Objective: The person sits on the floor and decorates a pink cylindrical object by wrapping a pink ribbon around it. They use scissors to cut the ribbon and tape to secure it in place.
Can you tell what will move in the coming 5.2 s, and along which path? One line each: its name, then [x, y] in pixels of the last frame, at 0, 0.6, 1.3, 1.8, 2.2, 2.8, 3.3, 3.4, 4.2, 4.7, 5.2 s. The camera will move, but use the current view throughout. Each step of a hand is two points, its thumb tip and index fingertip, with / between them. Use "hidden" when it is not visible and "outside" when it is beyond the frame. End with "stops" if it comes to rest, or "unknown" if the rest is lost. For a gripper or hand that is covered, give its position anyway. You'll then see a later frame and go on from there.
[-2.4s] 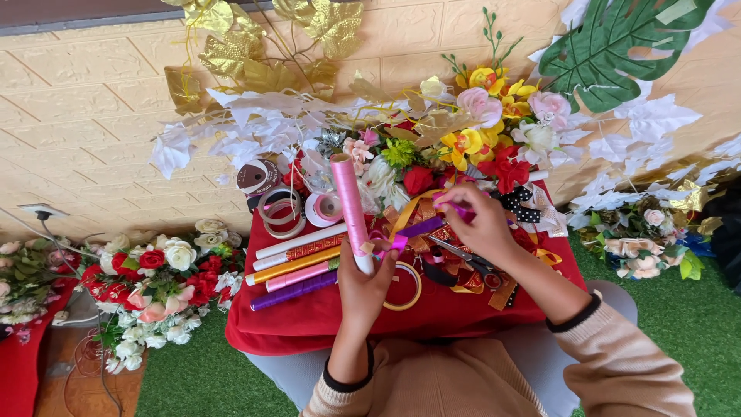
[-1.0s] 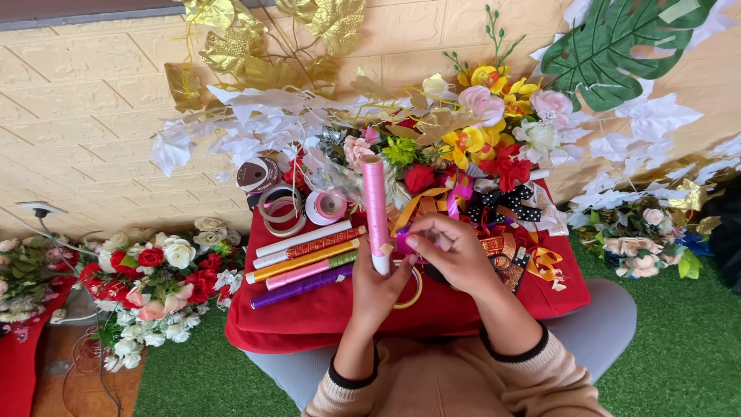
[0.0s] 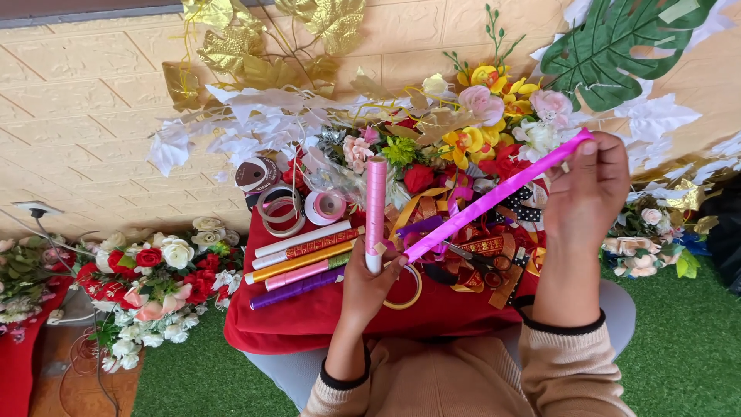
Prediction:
white tube wrapped in light pink ribbon: [375, 214] [391, 218] [387, 217] [431, 230] [431, 229] [425, 223] [441, 238] stops
magenta satin ribbon strip: [498, 195] [547, 189] [553, 189] [433, 259] [452, 278] [463, 307] [463, 284] [463, 284] [466, 281] [463, 276] [460, 276]
left hand: [404, 258]/[388, 248] [403, 265]/[384, 258] [395, 264]/[381, 252] [430, 281]/[416, 260] [436, 288]/[424, 266] [418, 266]/[429, 269] [412, 265]/[436, 280] [412, 265]/[437, 282] [415, 263]/[435, 283] [416, 261]/[434, 286] [416, 261]/[437, 280]
right hand: [587, 144]/[588, 147] [684, 132]/[673, 139] [707, 138]/[693, 149] [454, 263]/[444, 250] [437, 281]/[429, 265] [453, 273]/[447, 248] [445, 279]/[449, 265] [445, 279]/[450, 266] [442, 274]/[454, 259] stops

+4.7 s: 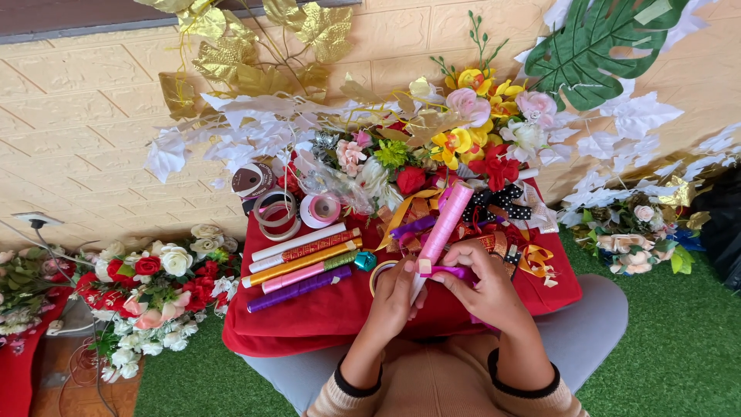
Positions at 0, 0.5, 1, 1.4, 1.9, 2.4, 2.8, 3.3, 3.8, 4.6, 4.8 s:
white tube wrapped in light pink ribbon: [435, 242] [434, 242] [422, 238] [417, 238] [421, 233] [416, 228] [422, 232] [427, 245] [422, 253] [420, 247] [404, 242]
magenta satin ribbon strip: [454, 275] [452, 274] [449, 304] [454, 283] [462, 291] [463, 301] [454, 306] [439, 313] [440, 329] [445, 331] [457, 304]
left hand: [408, 260]/[427, 285] [408, 261]/[430, 280] [396, 259]/[424, 256] [404, 266]/[418, 257] [409, 260]/[427, 268] [424, 265]/[418, 271] [432, 276]/[431, 272] [411, 265]/[433, 289] [412, 271]/[430, 311] [407, 277]/[427, 294] [403, 272]/[422, 278]
right hand: [437, 276]/[446, 260] [435, 275]/[444, 256] [445, 275]/[453, 263] [432, 277]/[438, 254] [446, 263]/[448, 272] [455, 259]/[459, 267] [496, 251]/[467, 261] [429, 276]/[452, 265] [425, 289]/[417, 253] [456, 280]/[450, 263] [473, 279]/[459, 267]

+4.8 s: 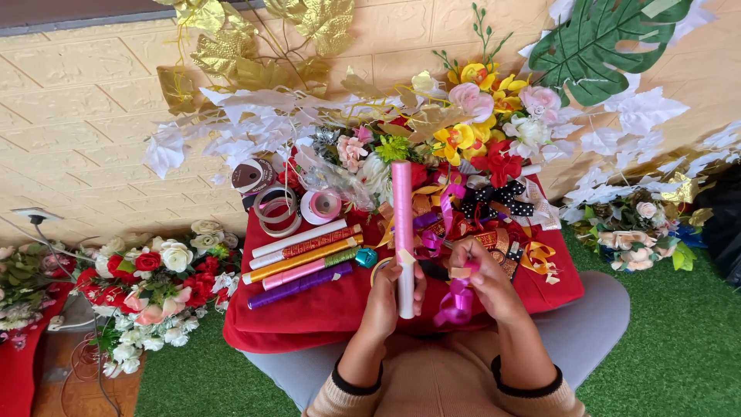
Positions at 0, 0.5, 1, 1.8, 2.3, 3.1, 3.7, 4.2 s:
white tube wrapped in light pink ribbon: [404, 239] [415, 234] [424, 232] [427, 235] [424, 235] [421, 239] [417, 248] [426, 254]
magenta satin ribbon strip: [457, 301] [458, 299] [449, 290] [446, 292] [443, 295] [437, 305] [438, 325] [426, 290]
left hand: [403, 269]/[422, 275] [416, 263]/[439, 271] [415, 265]/[440, 272] [417, 270]/[442, 277] [425, 268]/[440, 263] [411, 262]/[431, 293] [405, 274]/[420, 312] [413, 279]/[424, 320]
right hand: [474, 276]/[459, 263] [468, 259]/[460, 257] [452, 262]/[447, 255] [444, 266]/[443, 264] [441, 265]/[443, 263] [435, 275]/[437, 270] [437, 287]/[437, 286] [442, 284]/[438, 284]

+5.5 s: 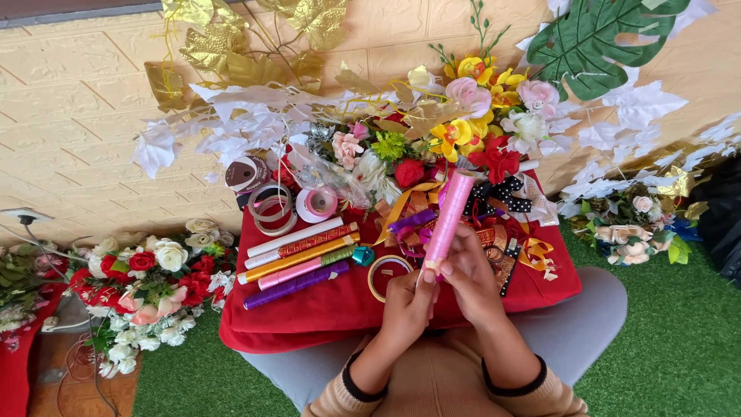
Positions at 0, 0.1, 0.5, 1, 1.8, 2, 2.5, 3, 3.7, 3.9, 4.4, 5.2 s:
white tube wrapped in light pink ribbon: [441, 237] [440, 235] [451, 239] [449, 239] [435, 246] [449, 236] [434, 224] [439, 229] [451, 233] [440, 235] [433, 229] [436, 235]
magenta satin ribbon strip: [438, 278] [436, 277] [439, 290] [417, 274] [432, 274] [434, 269] [431, 264] [445, 283] [451, 291] [459, 300] [445, 303] [454, 310]
left hand: [430, 272]/[432, 305] [429, 270]/[430, 304] [435, 277]/[436, 313] [432, 271]/[437, 311] [417, 264]/[439, 298] [432, 276]/[440, 278] [418, 264]/[440, 281] [420, 270]/[443, 291] [421, 277]/[431, 279] [419, 265]/[440, 278] [415, 268]/[434, 273] [411, 268]/[445, 285]
right hand: [443, 264]/[444, 228] [443, 273]/[447, 227] [435, 266]/[449, 223] [452, 276]/[447, 224] [430, 278]/[423, 267] [433, 278]/[430, 266] [442, 270]/[446, 265] [450, 267]/[451, 268] [450, 271]/[453, 265] [446, 275]/[447, 268] [438, 281]/[444, 274] [445, 271]/[446, 266]

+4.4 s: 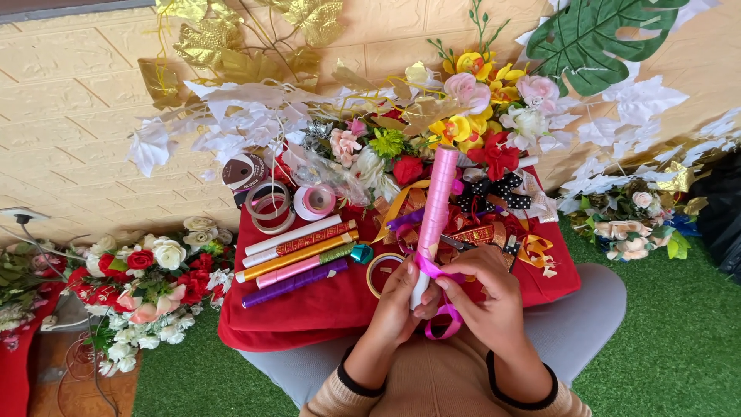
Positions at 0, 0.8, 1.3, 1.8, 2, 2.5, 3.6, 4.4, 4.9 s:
white tube wrapped in light pink ribbon: [432, 227] [435, 233] [428, 235] [436, 240] [439, 236] [452, 222] [438, 228] [446, 234] [448, 218]
magenta satin ribbon strip: [443, 301] [453, 308] [449, 301] [451, 309] [441, 278] [444, 257] [447, 281] [453, 295] [456, 301]
left hand: [414, 266]/[433, 271] [409, 266]/[443, 283] [408, 261]/[434, 299] [424, 267]/[426, 309] [412, 259]/[447, 291] [437, 273]/[449, 276] [412, 273]/[434, 305] [421, 268]/[423, 318] [436, 274]/[446, 279]
right hand: [437, 279]/[442, 272] [443, 270]/[444, 265] [437, 267]/[437, 262] [436, 276]/[420, 258] [443, 270]/[429, 255] [448, 265]/[446, 241] [450, 274]/[452, 273] [441, 278]/[428, 262] [443, 261]/[439, 243]

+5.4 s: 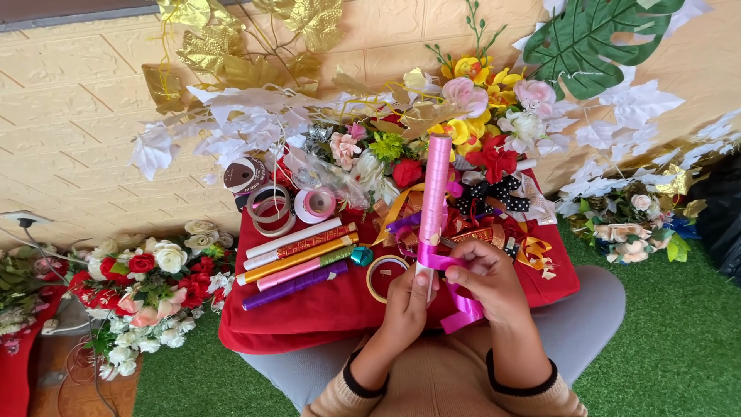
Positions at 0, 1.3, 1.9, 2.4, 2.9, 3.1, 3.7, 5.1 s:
white tube wrapped in light pink ribbon: [432, 217] [447, 236] [446, 211] [438, 209] [426, 206] [436, 212] [445, 238] [450, 206]
magenta satin ribbon strip: [453, 285] [432, 278] [438, 245] [433, 245] [432, 248] [434, 251] [436, 281] [437, 241]
left hand: [422, 276]/[436, 292] [409, 275]/[415, 321] [436, 277]/[432, 263] [428, 273]/[442, 267] [420, 271]/[440, 269] [422, 279]/[448, 285] [419, 306]/[432, 331] [435, 266]/[427, 249]
right hand: [446, 271]/[452, 263] [437, 286]/[417, 269] [439, 256]/[434, 238] [443, 255]/[450, 254] [452, 252]/[452, 248] [451, 252]/[450, 251] [438, 284]/[416, 270] [441, 249]/[433, 239]

